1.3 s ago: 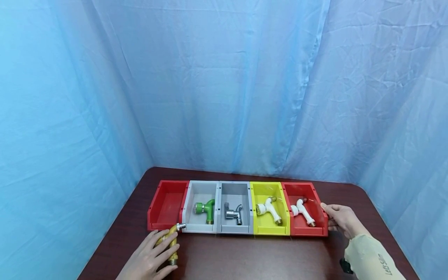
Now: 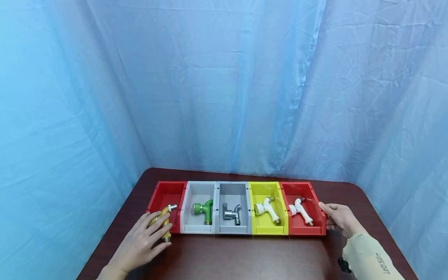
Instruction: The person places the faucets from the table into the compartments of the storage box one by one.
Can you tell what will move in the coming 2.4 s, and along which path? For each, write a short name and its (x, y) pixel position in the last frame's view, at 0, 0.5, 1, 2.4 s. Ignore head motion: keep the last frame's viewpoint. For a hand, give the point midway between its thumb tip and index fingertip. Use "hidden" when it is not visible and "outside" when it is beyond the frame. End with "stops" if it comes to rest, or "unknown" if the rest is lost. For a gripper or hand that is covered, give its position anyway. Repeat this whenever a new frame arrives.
yellow faucet: (165, 218) (165, 212) (166, 208) hidden
left hand: (175, 233) (174, 227) (174, 222) unknown

